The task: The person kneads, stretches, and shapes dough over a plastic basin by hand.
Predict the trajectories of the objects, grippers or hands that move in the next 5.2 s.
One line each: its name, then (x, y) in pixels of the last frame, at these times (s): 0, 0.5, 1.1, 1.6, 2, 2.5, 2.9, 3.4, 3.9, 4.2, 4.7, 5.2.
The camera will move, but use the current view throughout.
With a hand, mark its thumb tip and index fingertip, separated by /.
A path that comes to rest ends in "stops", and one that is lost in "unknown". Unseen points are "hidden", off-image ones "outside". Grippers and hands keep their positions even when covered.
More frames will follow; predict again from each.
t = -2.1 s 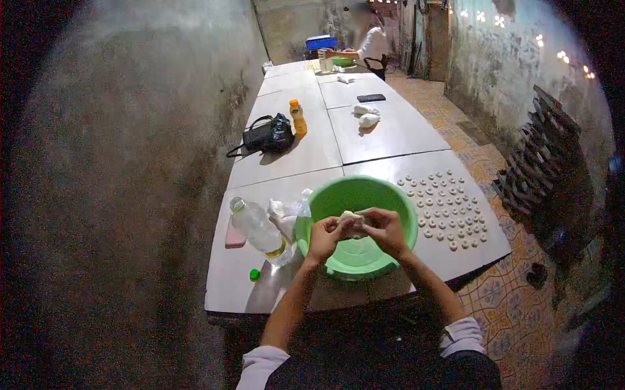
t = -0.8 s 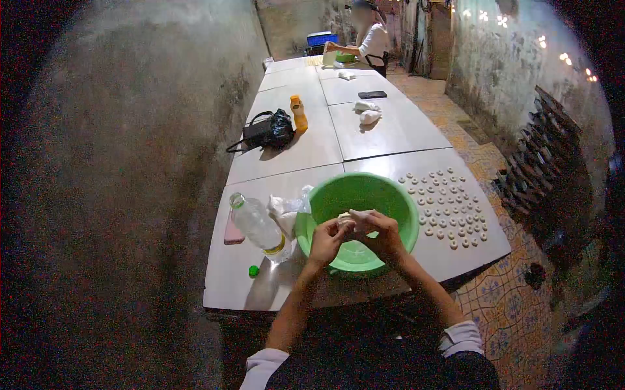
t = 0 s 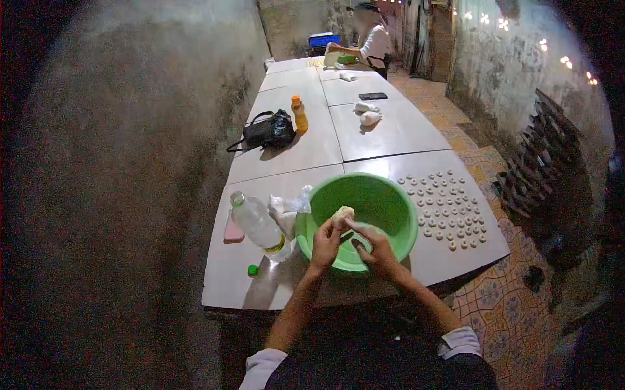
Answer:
lump of pale dough: (343, 215) (345, 229) (347, 210) (340, 227) (329, 223) (335, 227) (340, 208) (360, 199) (350, 203) (326, 229) (342, 209) (353, 261)
left hand: (340, 218)/(346, 212) (341, 227)/(345, 223) (341, 217)/(342, 203) (323, 233)/(321, 218) (318, 239)/(311, 220) (308, 244)/(290, 224) (310, 243)/(290, 223) (311, 241)/(295, 219) (310, 242)/(295, 220) (310, 241)/(293, 220) (310, 241)/(297, 228) (308, 241)/(296, 227)
right hand: (355, 241)/(352, 218) (360, 232)/(354, 220) (364, 218)/(353, 204) (341, 223)/(339, 211) (330, 223)/(333, 217) (339, 228)/(332, 223) (342, 197)/(336, 205) (353, 188)/(351, 186) (339, 186)/(353, 200) (336, 225)/(326, 213) (336, 211)/(335, 206) (362, 264)/(359, 261)

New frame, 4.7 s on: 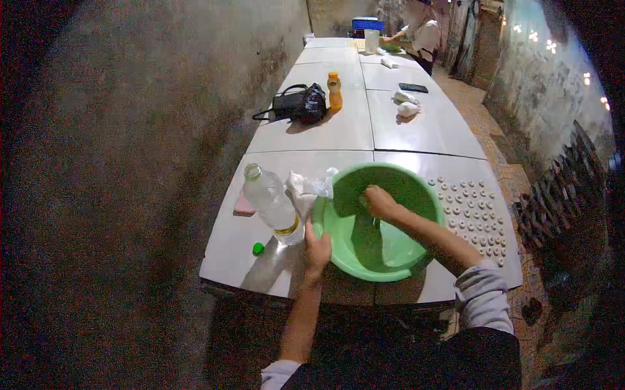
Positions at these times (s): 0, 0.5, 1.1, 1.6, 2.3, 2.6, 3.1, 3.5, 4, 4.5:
lump of pale dough: (365, 201) (368, 260) (372, 215) (381, 216) (382, 221) (387, 213) (379, 227) (374, 226) (385, 222) (375, 213)
left hand: (325, 230)/(314, 212) (323, 229)/(313, 211) (380, 218)/(365, 188) (385, 214)/(387, 205) (367, 207)/(374, 213) (375, 205)/(385, 205) (382, 227)/(385, 221) (371, 221)/(375, 218) (365, 215)/(372, 213) (372, 210)/(384, 205)
right hand: (359, 202)/(358, 196) (376, 265)/(373, 261) (392, 215)/(383, 206) (398, 214)/(404, 201) (397, 225)/(393, 206) (390, 221)/(391, 204) (376, 238)/(381, 213) (388, 232)/(388, 219) (410, 228)/(408, 214) (382, 240)/(384, 213)

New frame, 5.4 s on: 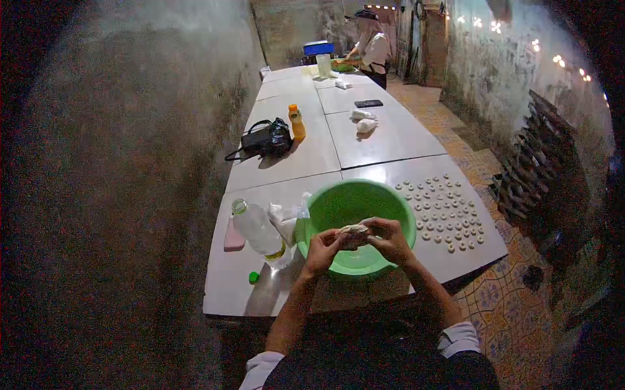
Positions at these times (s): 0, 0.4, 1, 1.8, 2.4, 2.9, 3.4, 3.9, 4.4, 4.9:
lump of pale dough: (353, 234) (358, 230) (357, 216) (358, 218) hidden hidden hidden (372, 209) (340, 234) (345, 240)
left hand: (346, 231)/(349, 230) (339, 228)/(344, 228) (339, 222)/(344, 219) (323, 213)/(335, 212) (318, 217)/(348, 207) (331, 217)/(350, 209) (334, 230)/(355, 213) (316, 219)/(346, 218) (335, 215)/(347, 209) (325, 216)/(358, 211)
right hand: (367, 236)/(361, 224) (377, 227)/(372, 217) (366, 226)/(371, 205) (359, 227)/(359, 212) (319, 233)/(320, 212) (328, 226)/(323, 200) (328, 241)/(320, 221) (379, 185)/(373, 201) (369, 186)/(360, 161) (354, 196)/(357, 185)

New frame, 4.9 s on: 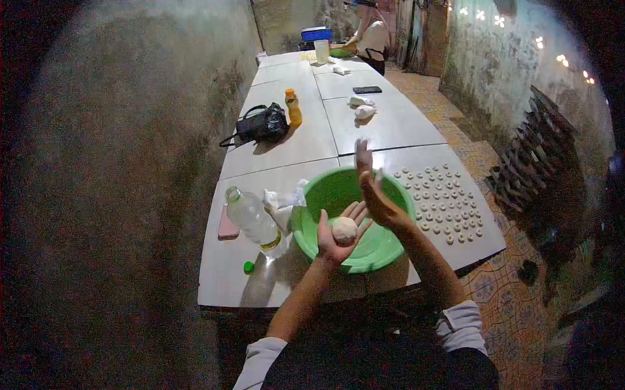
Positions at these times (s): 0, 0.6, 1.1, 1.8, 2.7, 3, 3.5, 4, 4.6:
lump of pale dough: (344, 230) (343, 230) (343, 230) (357, 221) (352, 212) (359, 222) (361, 218) (351, 207) (352, 219)
left hand: (322, 205)/(357, 199) (329, 202)/(370, 195) (305, 202)/(341, 197) (343, 221)/(346, 220) (356, 218)/(351, 208) (368, 224)/(362, 214) (342, 218)/(341, 215) (355, 213)/(351, 203) (357, 220)/(354, 213)
right hand: (353, 185)/(355, 172) (331, 197)/(336, 176) (338, 238)/(343, 215) (374, 222)/(371, 212) (375, 220)/(373, 201) (369, 225)/(366, 206) (390, 209)/(386, 204) (364, 229)/(360, 208) (365, 230)/(362, 209)

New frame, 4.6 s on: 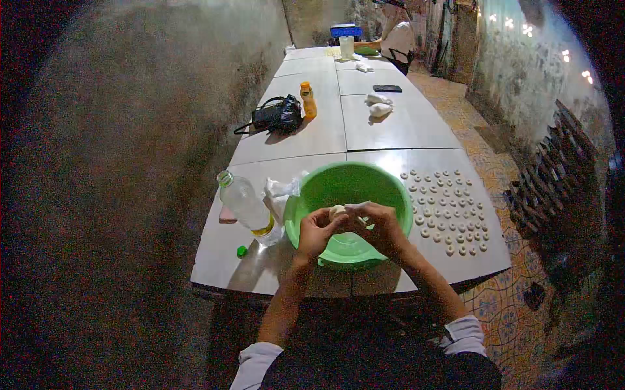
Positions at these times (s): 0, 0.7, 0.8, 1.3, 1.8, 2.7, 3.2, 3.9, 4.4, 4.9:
lump of pale dough: (342, 214) (347, 206) (347, 204) (337, 210) (334, 200) (346, 213) (373, 194) (330, 224) stops
left hand: (344, 215)/(343, 209) (335, 211)/(337, 205) (342, 210)/(340, 200) (333, 209)/(336, 204) (306, 195)/(311, 192) (328, 203)/(341, 200) (293, 193)/(308, 187) (297, 208)/(299, 201) (312, 222)/(313, 222) (305, 226)/(305, 228)
right hand: (349, 226)/(347, 204) (361, 209)/(365, 191) (350, 215)/(364, 185) (342, 220)/(341, 198) (362, 196)/(360, 185) (334, 210)/(340, 184) (369, 176)/(368, 166) (344, 168)/(339, 166) (318, 204)/(321, 174) (324, 201)/(334, 201)

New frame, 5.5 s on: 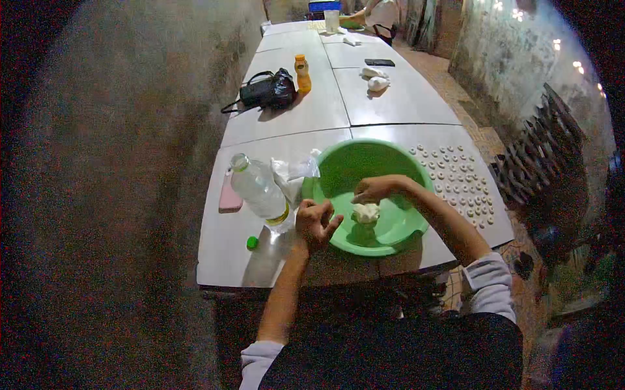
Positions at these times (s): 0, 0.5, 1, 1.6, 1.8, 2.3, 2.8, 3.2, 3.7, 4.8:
lump of pale dough: (365, 212) (360, 207) (347, 188) (345, 185) (339, 200) (334, 200) (333, 200) (340, 201) (347, 170) (348, 196)
left hand: (344, 214)/(328, 215) (345, 216)/(327, 215) (345, 212)/(328, 214) (343, 209)/(327, 211) (342, 210)/(329, 211) (343, 209)/(331, 208) (329, 204)/(330, 201) (333, 204)/(330, 202) (336, 203)/(329, 205) (338, 201)/(329, 205)
right hand: (358, 208)/(363, 209) (356, 209)/(358, 208) (347, 167)/(355, 164) (341, 178)/(341, 170) (351, 170)/(359, 169) (334, 203)/(339, 202) (331, 199)/(334, 200) (334, 195)/(336, 191) (351, 170)/(352, 168) (351, 176)/(350, 162)

